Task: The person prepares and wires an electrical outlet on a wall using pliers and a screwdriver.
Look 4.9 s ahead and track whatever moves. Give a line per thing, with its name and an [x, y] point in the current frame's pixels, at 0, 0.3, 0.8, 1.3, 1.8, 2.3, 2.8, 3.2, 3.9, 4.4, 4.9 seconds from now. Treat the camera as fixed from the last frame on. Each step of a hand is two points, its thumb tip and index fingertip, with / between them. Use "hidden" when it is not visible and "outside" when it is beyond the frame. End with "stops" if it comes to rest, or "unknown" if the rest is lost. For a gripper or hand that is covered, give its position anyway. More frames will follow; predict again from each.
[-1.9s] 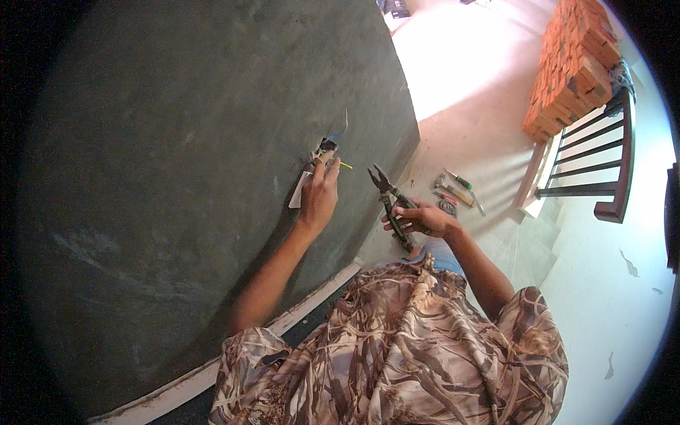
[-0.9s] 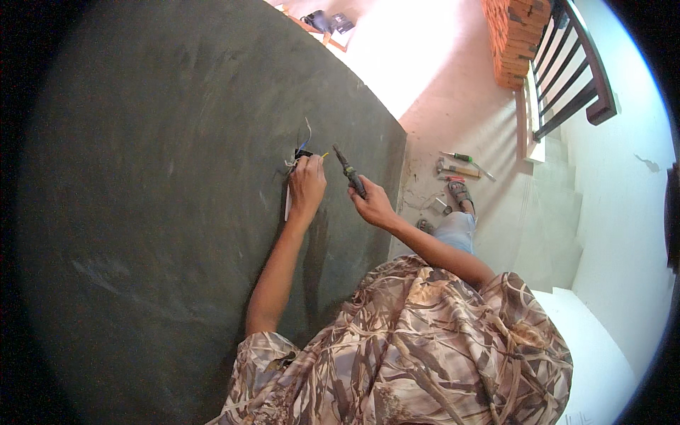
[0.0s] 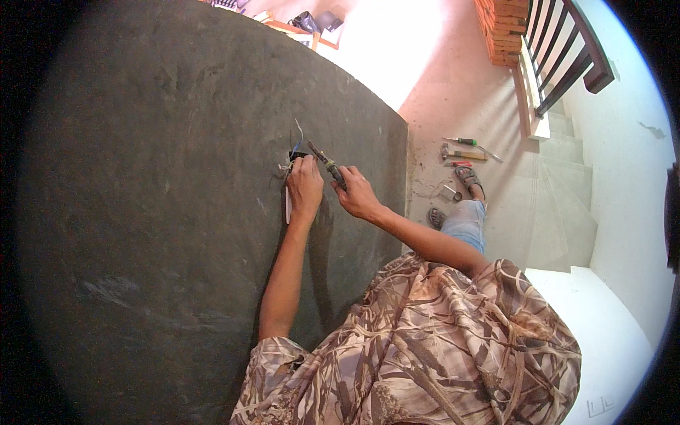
black and green pliers: [331, 168] [331, 167] [330, 167] [330, 168] [331, 167] [327, 160] [343, 169] [393, 180] [489, 178] [505, 185] [508, 223]
yellow electrical wire: [313, 156] [314, 157] [313, 157] [313, 157] [311, 158] [314, 157] [314, 161] [297, 170] stops
left hand: [313, 160]/[311, 162] [314, 162]/[311, 162] [313, 161]/[311, 163] [314, 162]/[311, 163] [322, 164]/[311, 163] [335, 161]/[314, 161] [319, 162]/[311, 164] [343, 186]/[328, 168] [377, 230]/[379, 244] [439, 255]/[433, 253] [475, 287]/[475, 292]
right hand: [334, 183]/[339, 172] [334, 184]/[339, 172] [333, 185]/[338, 172] [333, 185]/[338, 175] [336, 179]/[341, 171] [333, 172]/[343, 172] [341, 166]/[341, 178] [386, 189]/[389, 190] [487, 177]/[482, 185] [507, 198]/[514, 203] [523, 233]/[519, 226]

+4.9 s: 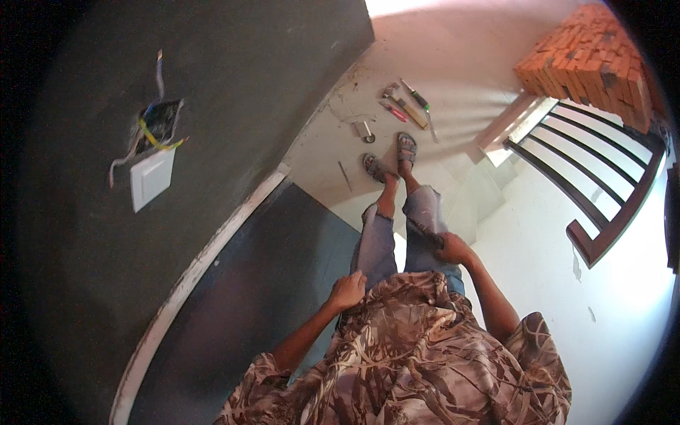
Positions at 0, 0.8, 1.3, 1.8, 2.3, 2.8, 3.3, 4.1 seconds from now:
black and green pliers: [427, 236] [379, 103] [364, 102] [372, 106] stops
white double light switch: [363, 129] [363, 129] [360, 125] [348, 130] [340, 139] [349, 146] [370, 142] [376, 145]
red utility knife: [393, 112] [393, 112] [393, 112] [393, 112] [392, 107] [394, 91] [379, 149] [414, 109]
left hand: [363, 279]/[359, 280] [369, 147]/[357, 143] [363, 127]/[356, 126] [347, 124]/[341, 117] [350, 137]/[334, 121] [360, 142]/[342, 124] [376, 136]/[366, 120] [380, 143]/[373, 122]
right hand: [435, 255]/[433, 242] [378, 111]/[382, 107] [363, 111]/[363, 102] [339, 116]/[339, 116] [392, 108]/[396, 107] [393, 100]/[395, 92] [384, 152]/[382, 144] [411, 113]/[413, 111]

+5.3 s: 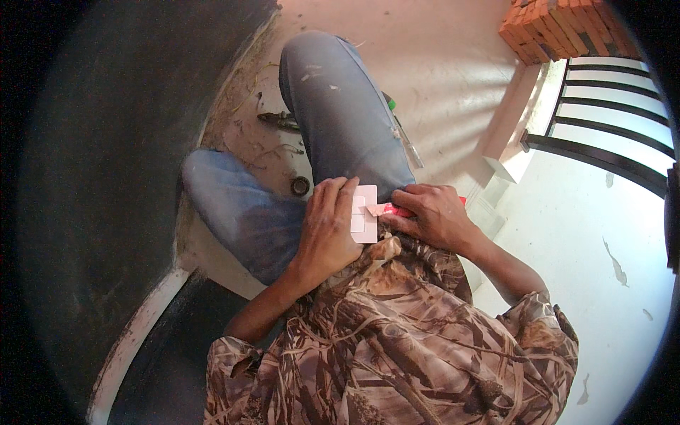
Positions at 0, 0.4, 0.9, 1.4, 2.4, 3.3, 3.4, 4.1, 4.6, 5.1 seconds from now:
white double light switch: [361, 214] [361, 217] [365, 219] [367, 219] [353, 228] [366, 225] [366, 225] [367, 227] [341, 230] [324, 215]
red utility knife: [397, 210] [402, 192] [402, 206] [407, 197] [387, 220] [403, 222] [401, 219] [419, 181] [375, 207] [375, 147]
left hand: [360, 226]/[355, 179] [359, 230]/[354, 182] [361, 231]/[355, 184] [365, 232]/[357, 185] [365, 237]/[350, 190] [369, 237]/[356, 189] [370, 236]/[356, 189] [369, 240]/[358, 192] [363, 240]/[342, 194] [341, 234]/[329, 182]
right hand: [387, 216]/[407, 204] [393, 204]/[410, 194] [394, 220]/[411, 207] [399, 207]/[413, 196] [381, 214]/[390, 207] [395, 228]/[407, 217] [395, 232]/[404, 217] [396, 194]/[411, 181] [375, 216]/[380, 208] [374, 156]/[377, 154]

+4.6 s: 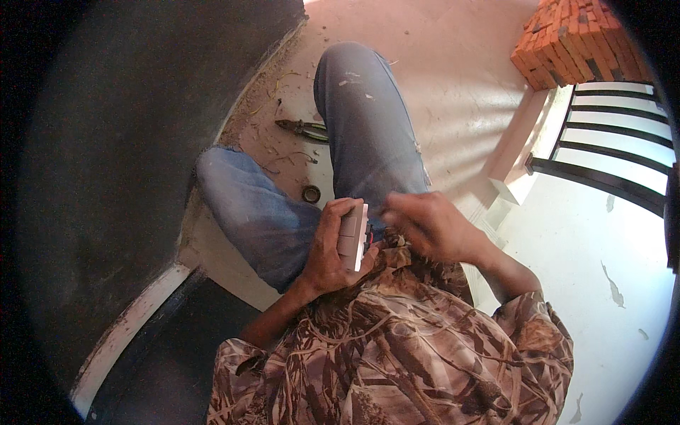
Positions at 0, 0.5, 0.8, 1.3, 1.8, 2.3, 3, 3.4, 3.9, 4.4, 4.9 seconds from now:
white double light switch: [354, 236] [339, 220] [308, 204] [296, 200] [279, 194] [278, 197] [279, 195] [286, 192] [293, 191] [310, 200] [319, 221]
red utility knife: [389, 215] [392, 160] [389, 157] [346, 170] [329, 173] [319, 185] [318, 178] [346, 137] [353, 159] [375, 164] [393, 170]
left hand: [373, 247]/[358, 202] [353, 239]/[346, 190] [276, 188]/[311, 161] [264, 183]/[296, 162] [251, 184]/[282, 160] [249, 185]/[271, 165] [250, 191]/[278, 163] [260, 182]/[289, 157] [268, 181]/[289, 165] [289, 231]/[287, 164] [350, 251]/[321, 190]
right hand: [388, 223]/[393, 216] [390, 168]/[392, 166] [381, 165]/[383, 163] [328, 189]/[348, 176] [331, 179]/[321, 143] [312, 195]/[300, 149] [309, 188]/[297, 155] [335, 140]/[326, 127] [315, 166]/[314, 161] [340, 175]/[339, 177] [374, 179]/[371, 169]

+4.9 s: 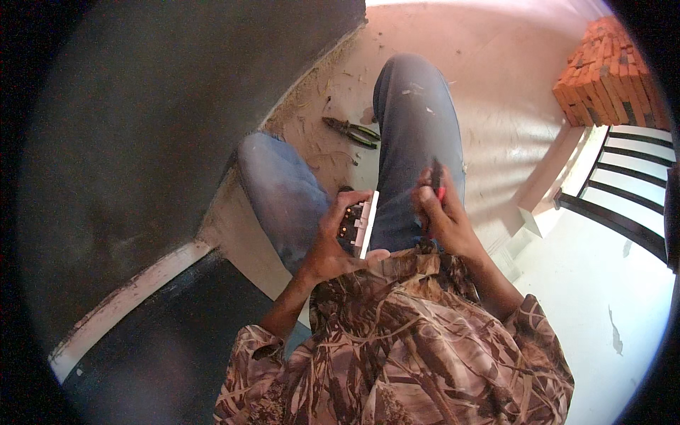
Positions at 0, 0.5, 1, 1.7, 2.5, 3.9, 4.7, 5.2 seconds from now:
white double light switch: [359, 223] [353, 226] [356, 226] [354, 224] [351, 216] [383, 247] stops
red utility knife: [438, 186] [386, 210] [380, 255] [377, 251] [376, 211] [403, 261] [400, 266] [397, 263]
left hand: [384, 257]/[366, 194] [378, 248]/[355, 190] [378, 245]/[357, 192] [376, 245]/[354, 190] [374, 239]/[352, 186] [392, 275]/[391, 217] stops
right hand: [419, 192]/[417, 181] [391, 234]/[389, 216] [399, 259]/[378, 235] [397, 255]/[377, 234] [393, 235]/[382, 216] [406, 268]/[399, 277] [402, 275]/[399, 279] [401, 268]/[401, 276]

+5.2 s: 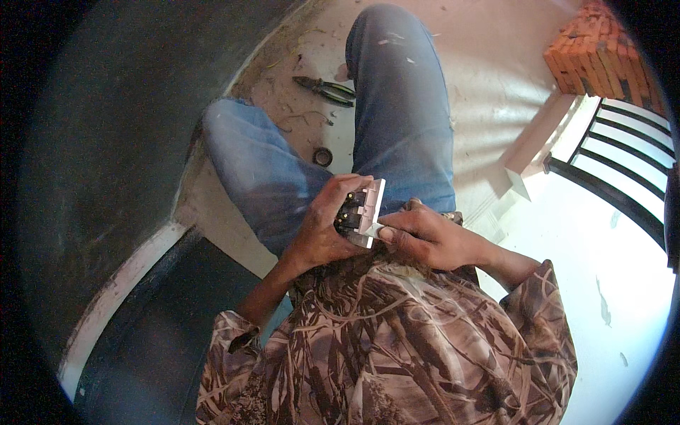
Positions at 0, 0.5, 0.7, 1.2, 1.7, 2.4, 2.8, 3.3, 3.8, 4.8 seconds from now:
white double light switch: [361, 211] [361, 213] [360, 212] [360, 215] [316, 235] [307, 259] [304, 263] [302, 265] [302, 260] [251, 209]
red utility knife: [380, 231] [382, 226] [381, 230] [411, 200] [336, 186] [325, 240] [316, 237] [313, 238] [314, 228] [389, 163]
left hand: [374, 238]/[367, 178] [374, 242]/[369, 180] [374, 241]/[368, 180] [377, 239]/[365, 180] [350, 262]/[317, 198] [344, 272]/[296, 219] [340, 276]/[287, 225] [340, 276]/[284, 225] [337, 272]/[286, 223] [169, 223]/[264, 126]
right hand: [385, 236]/[385, 244] [385, 240]/[383, 244] [385, 244]/[383, 248] [398, 208]/[390, 205] [321, 184]/[315, 182] [325, 253]/[297, 211] [324, 249]/[293, 218] [317, 250]/[295, 224] [315, 240]/[304, 225] [362, 168]/[367, 166]

